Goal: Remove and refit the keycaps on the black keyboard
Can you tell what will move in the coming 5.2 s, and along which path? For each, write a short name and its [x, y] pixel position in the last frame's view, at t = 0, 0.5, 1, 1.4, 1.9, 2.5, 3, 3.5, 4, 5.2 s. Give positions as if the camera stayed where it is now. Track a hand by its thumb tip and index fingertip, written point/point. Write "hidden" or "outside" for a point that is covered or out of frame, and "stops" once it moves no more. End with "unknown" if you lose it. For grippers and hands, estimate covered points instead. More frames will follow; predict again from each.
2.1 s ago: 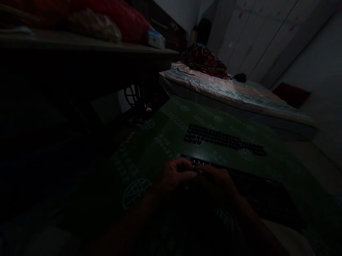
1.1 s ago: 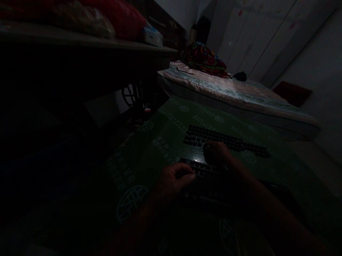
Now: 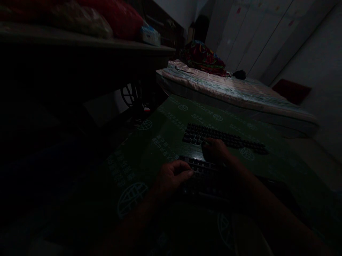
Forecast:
small metal keycap puller: hidden [230, 153] [221, 179] [215, 179] [210, 179] [210, 177] [213, 175] [218, 174] [217, 176] hidden
black keycap: hidden hidden hidden hidden hidden hidden hidden [211, 175] [211, 175] [210, 146]
left hand: [193, 172]/[192, 172] [195, 178]/[195, 176] [201, 192]/[202, 189] [203, 193]/[207, 188] [208, 190]/[212, 178] [205, 189]/[210, 179] [209, 191]/[211, 183] [208, 185]/[212, 183] [210, 182]/[208, 173] [208, 180]/[205, 176]
right hand: [205, 145]/[203, 142] [229, 142]/[223, 151] [220, 183]/[218, 183] [215, 186]/[212, 188] [210, 184]/[205, 186] [206, 183]/[201, 178] [212, 181]/[211, 184] [215, 176]/[216, 180] [220, 174]/[217, 179] [213, 148]/[210, 146]

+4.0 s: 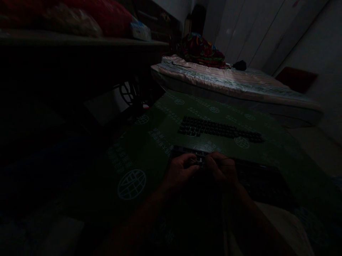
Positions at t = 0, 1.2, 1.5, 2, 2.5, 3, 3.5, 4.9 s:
small metal keycap puller: [205, 161] hidden hidden hidden hidden hidden hidden [221, 143]
black keycap: [200, 161] [204, 136] stops
left hand: [199, 167]/[198, 159] [196, 165]/[195, 162] [197, 165]/[195, 164] stops
right hand: [207, 159]/[205, 164] [207, 138]/[204, 137] [206, 137]/[203, 136] [205, 138]/[202, 136] [204, 137]/[202, 135] [205, 137]/[203, 136] [205, 137]/[203, 135] [219, 127]/[215, 134]

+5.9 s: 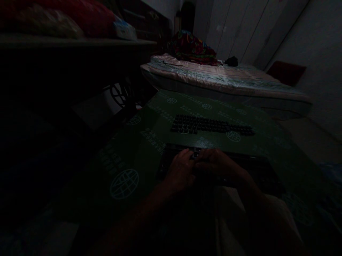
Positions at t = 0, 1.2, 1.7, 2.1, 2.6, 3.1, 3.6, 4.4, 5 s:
black keycap: hidden hidden hidden [196, 158] [193, 158] [190, 158] [193, 150] [199, 133] [199, 133]
left hand: [194, 175]/[199, 165] [193, 170]/[197, 166] [195, 172]/[198, 167] [194, 170]/[198, 166] [193, 165]/[194, 158] [193, 164]/[188, 160] [191, 161]/[188, 157] [191, 164]/[191, 162] [191, 164]/[191, 162]
right hand: [195, 167]/[194, 169] [194, 165]/[193, 167] [198, 161]/[197, 164] [199, 157]/[200, 163] [199, 158]/[196, 162] [194, 164]/[188, 161] [196, 155]/[192, 154] [201, 135]/[199, 134] [201, 135]/[199, 133]

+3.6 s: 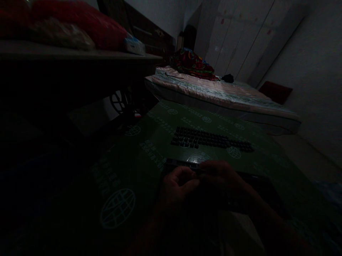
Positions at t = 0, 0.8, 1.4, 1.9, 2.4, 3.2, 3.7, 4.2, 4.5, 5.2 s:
small metal keycap puller: hidden hidden hidden hidden [231, 159] [208, 183] [207, 180] [206, 180] [207, 177] [210, 179]
black keycap: [198, 169] [201, 148] stops
left hand: [198, 182]/[193, 177] [196, 184]/[196, 181] [196, 185]/[195, 182] [196, 184]/[196, 182] [198, 187]/[199, 183] [204, 194]/[208, 192] [202, 196]/[208, 185] [204, 192]/[206, 186] stops
right hand: [202, 174]/[197, 172] [203, 149]/[200, 148] [203, 149]/[201, 147] [203, 148]/[201, 146] [230, 150]/[225, 159] [209, 188]/[208, 190] [207, 186]/[204, 187] [205, 186]/[204, 187] [207, 184]/[208, 187] [210, 179]/[213, 184]

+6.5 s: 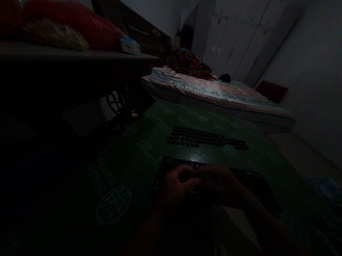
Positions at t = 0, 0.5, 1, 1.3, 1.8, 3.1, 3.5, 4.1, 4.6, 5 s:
small metal keycap puller: [201, 176] hidden hidden hidden hidden [230, 162] [212, 182] [206, 179] [205, 178] [207, 176]
black keycap: [197, 174] [203, 148] [202, 146] stops
left hand: [198, 180]/[195, 175] [196, 178]/[194, 177] [197, 181]/[196, 180] [197, 181]/[196, 180] [197, 181]/[196, 181] [198, 182]/[199, 179] [204, 189]/[208, 185] [205, 191]/[209, 184] [204, 190]/[207, 184] [205, 188]/[207, 187]
right hand: [201, 179]/[196, 177] [206, 149]/[203, 147] [204, 148]/[201, 146] [203, 148]/[201, 146] [203, 148]/[201, 146] [228, 156]/[226, 164] [215, 185]/[212, 185] [206, 185]/[204, 189] [205, 182]/[204, 184] [207, 181]/[207, 185]

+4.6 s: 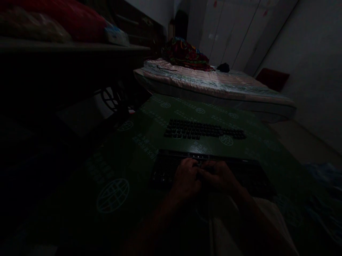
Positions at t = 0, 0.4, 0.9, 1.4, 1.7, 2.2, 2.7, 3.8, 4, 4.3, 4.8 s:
small metal keycap puller: [199, 168] [202, 166] [206, 166] [204, 168] [207, 163] [198, 167] hidden hidden hidden hidden hidden
black keycap: hidden hidden [203, 167] [201, 168] [205, 162] [192, 166] [198, 154] [202, 139] stops
left hand: [200, 179]/[203, 174] [200, 178]/[202, 176] [199, 179]/[204, 175] [198, 174]/[200, 170] [198, 170]/[195, 165] [194, 171]/[190, 167] [193, 168]/[190, 162] [195, 173]/[194, 171] stops
right hand: [200, 171]/[199, 174] [202, 171]/[202, 174] [205, 166]/[206, 171] [205, 170]/[204, 174] [208, 166]/[203, 164] [195, 172]/[189, 167] [200, 158]/[196, 157] [203, 139]/[201, 141] stops

